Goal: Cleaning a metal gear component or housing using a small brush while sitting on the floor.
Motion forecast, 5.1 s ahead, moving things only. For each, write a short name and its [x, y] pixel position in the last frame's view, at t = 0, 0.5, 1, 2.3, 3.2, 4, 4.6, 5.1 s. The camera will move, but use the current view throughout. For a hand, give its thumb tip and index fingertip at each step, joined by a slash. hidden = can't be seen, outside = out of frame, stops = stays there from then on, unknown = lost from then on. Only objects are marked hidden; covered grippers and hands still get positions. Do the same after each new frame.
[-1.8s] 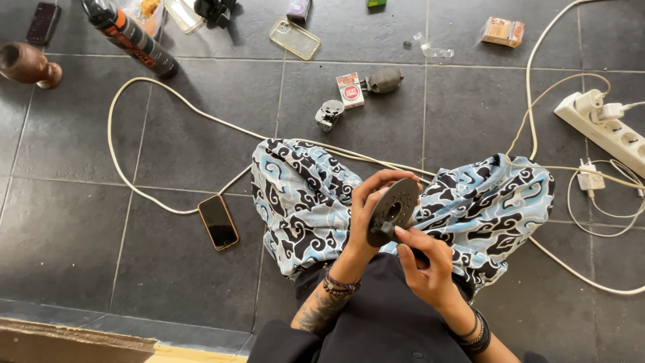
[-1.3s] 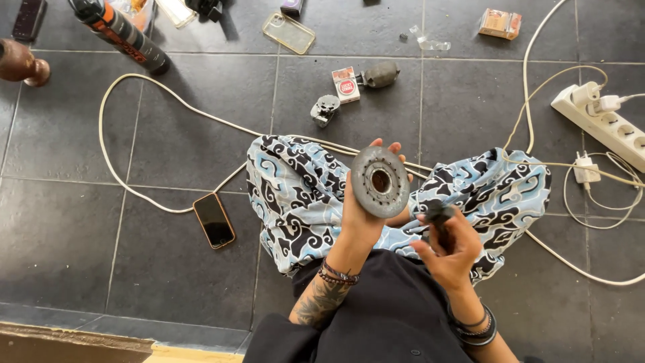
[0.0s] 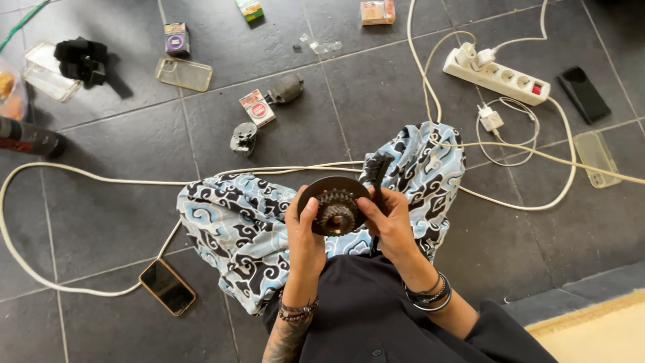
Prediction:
round metal gear with disc flange: [335, 207] [318, 221] [327, 226] [299, 200] [321, 203] [325, 172] [317, 148] [307, 142]
small black brush: [377, 182] [366, 192] [357, 205] [348, 205] [345, 234] [341, 153] [313, 133] [300, 128]
left hand: [312, 194]/[323, 197] [278, 212]/[329, 177] [312, 229]/[333, 192] [263, 199]/[290, 157] [298, 197]/[310, 163] [303, 158]/[317, 145] [258, 140]/[238, 114] [251, 145]/[239, 119]
right hand: [360, 197]/[363, 209] [346, 200]/[349, 198] [355, 202]/[346, 207] [346, 206]/[354, 225] [341, 225]/[319, 217] [331, 178]/[338, 161] [319, 151]/[324, 136] [309, 144]/[312, 130]

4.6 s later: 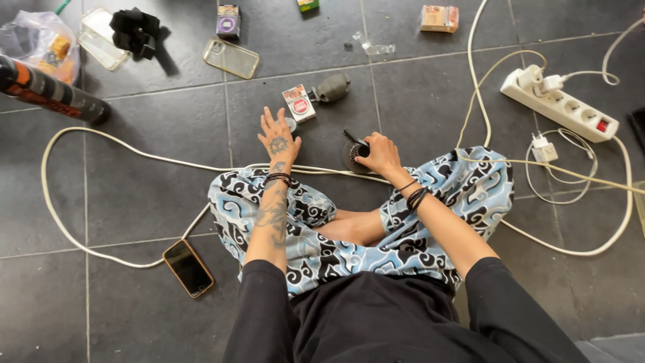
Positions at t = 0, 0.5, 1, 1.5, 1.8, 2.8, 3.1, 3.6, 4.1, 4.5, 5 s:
small black brush: [355, 140] [342, 133] [356, 131] [401, 213] [424, 224] [420, 263] [422, 247] [413, 255] [407, 245] [406, 243] [411, 241]
grey metal gear housing: [289, 125] [282, 123] [281, 145] [349, 196] [369, 218] [398, 230] [389, 232] [363, 246] [350, 258] [350, 255] [357, 261]
left hand: [297, 140]/[282, 112] [289, 143]/[281, 116] [265, 131]/[275, 121] [306, 175]/[334, 140] [326, 199]/[361, 162] [338, 213]/[363, 172] [333, 216]/[358, 176] [320, 229]/[346, 186] [328, 235]/[343, 193] [327, 235]/[342, 190] [324, 240]/[352, 193]
right hand: [358, 160]/[365, 145] [348, 152]/[353, 137] [362, 139]/[360, 136] [387, 219]/[392, 204] [404, 237]/[409, 220] [407, 262]/[410, 245] [407, 247]/[411, 234] [400, 260]/[406, 252] [403, 252]/[413, 248] stops

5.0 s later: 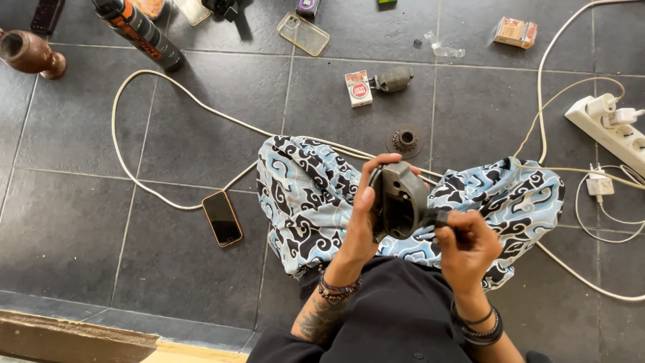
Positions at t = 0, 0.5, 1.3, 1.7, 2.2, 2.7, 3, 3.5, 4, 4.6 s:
small black brush: [443, 220] [448, 214] [435, 230] [432, 232] [432, 228] [435, 229] [445, 220] [449, 218] [445, 215] [438, 226]
left hand: [365, 188]/[398, 156] [372, 194]/[404, 161] [372, 189]/[394, 155] [361, 189]/[391, 154] [360, 186]/[390, 154] [371, 189]/[390, 154] [379, 193]/[400, 160] [374, 196]/[408, 160] [368, 191]/[399, 155] [365, 187]/[392, 154]
right hand: [436, 227]/[443, 227] [446, 219]/[451, 223] [426, 236]/[437, 235] [426, 235]/[430, 239] [425, 232]/[430, 236] [428, 235]/[437, 236] [439, 227]/[449, 229] [446, 224]/[447, 228] [442, 220]/[444, 223] [431, 232]/[435, 233]

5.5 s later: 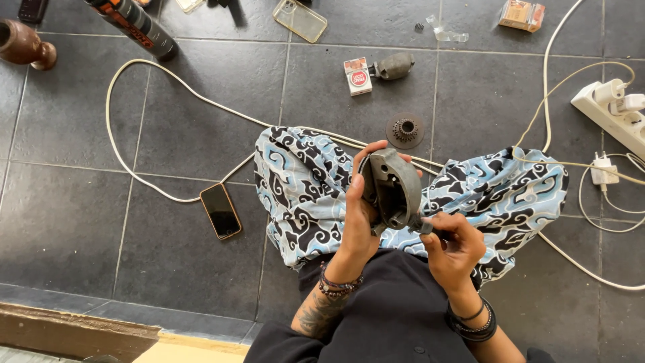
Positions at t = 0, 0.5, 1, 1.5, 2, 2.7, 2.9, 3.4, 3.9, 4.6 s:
small black brush: [431, 229] [420, 236] [445, 214] [449, 213] [451, 211] [456, 211] [457, 218] [465, 223] stops
grey metal gear housing: [391, 190] [389, 191] [399, 197] [408, 202] [412, 202] [415, 209] [415, 208] [426, 228] [428, 227] [422, 220]
left hand: [357, 173]/[383, 142] [352, 175]/[381, 144] [362, 184]/[393, 151] [389, 198]/[407, 160] [388, 195]/[412, 158] [399, 205]/[430, 165] [400, 205]/[429, 164] [414, 228]/[450, 193] [415, 225]/[450, 190] [408, 215]/[447, 180]
right hand: [422, 232]/[426, 225] [416, 237]/[421, 220] [453, 223]/[456, 198] [448, 228]/[465, 211] [455, 223]/[462, 199] [460, 226]/[468, 202] [458, 227]/[461, 206] [484, 239]/[477, 225] [475, 237]/[472, 224] [470, 228]/[464, 217]

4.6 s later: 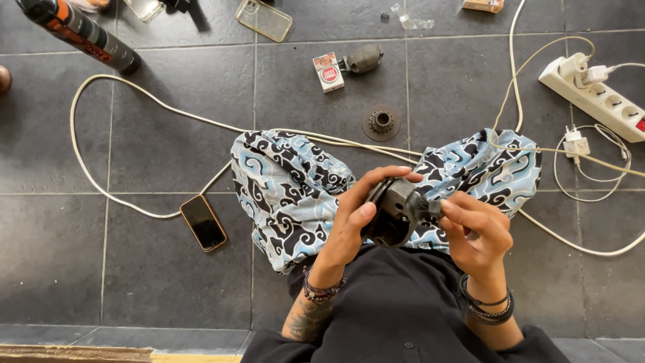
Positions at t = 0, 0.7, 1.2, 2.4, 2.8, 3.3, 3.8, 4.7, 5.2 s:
small black brush: [436, 210] [417, 217] [420, 212] [409, 208] [406, 215] [409, 210] [403, 215] [440, 195] [432, 186]
grey metal gear housing: [391, 211] [368, 195] [370, 196] [366, 180] [367, 173] [362, 178] [353, 178] stops
left hand: [376, 208]/[412, 168] [339, 191]/[369, 150] [340, 193]/[369, 149] [327, 163]/[368, 139] [343, 154]/[365, 131] [344, 170]/[363, 140] [333, 172]/[349, 143] [312, 162]/[341, 124] [315, 163]/[330, 127]
right hand: [441, 213]/[435, 203] [419, 222]/[416, 209] [421, 219]/[422, 204] [418, 214]/[421, 189] [406, 216]/[403, 195] [407, 211]/[403, 187] [397, 215]/[394, 196] [460, 200]/[439, 181] [445, 202]/[432, 185]

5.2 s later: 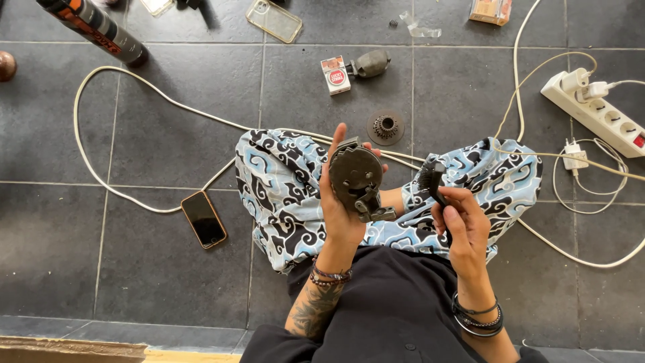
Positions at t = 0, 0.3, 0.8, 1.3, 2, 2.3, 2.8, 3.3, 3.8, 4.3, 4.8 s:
small black brush: [436, 191] [432, 192] [436, 195] [408, 208] [408, 212] [407, 215] [425, 199] [409, 212] [427, 195] [413, 210] [425, 196]
grey metal gear housing: [358, 182] [360, 192] [376, 192] [382, 194] [384, 197] [384, 197] [380, 198] [385, 196] [382, 198] stops
left hand: [322, 163]/[338, 128] [324, 170]/[361, 152] [343, 176]/[376, 149] [353, 172]/[384, 155] [358, 176]/[388, 156] [360, 178]/[390, 156] [358, 178]/[388, 159] [364, 177]/[393, 157] [362, 178]/[390, 157] stops
right hand: [449, 207]/[436, 190] [444, 204]/[435, 186] [441, 195]/[433, 191] [409, 210]/[410, 206] [408, 214]/[409, 209] [408, 215]/[407, 208] [426, 202]/[427, 193] [409, 211]/[409, 205] [429, 197]/[429, 192] [415, 210]/[414, 205] [428, 198]/[427, 194]

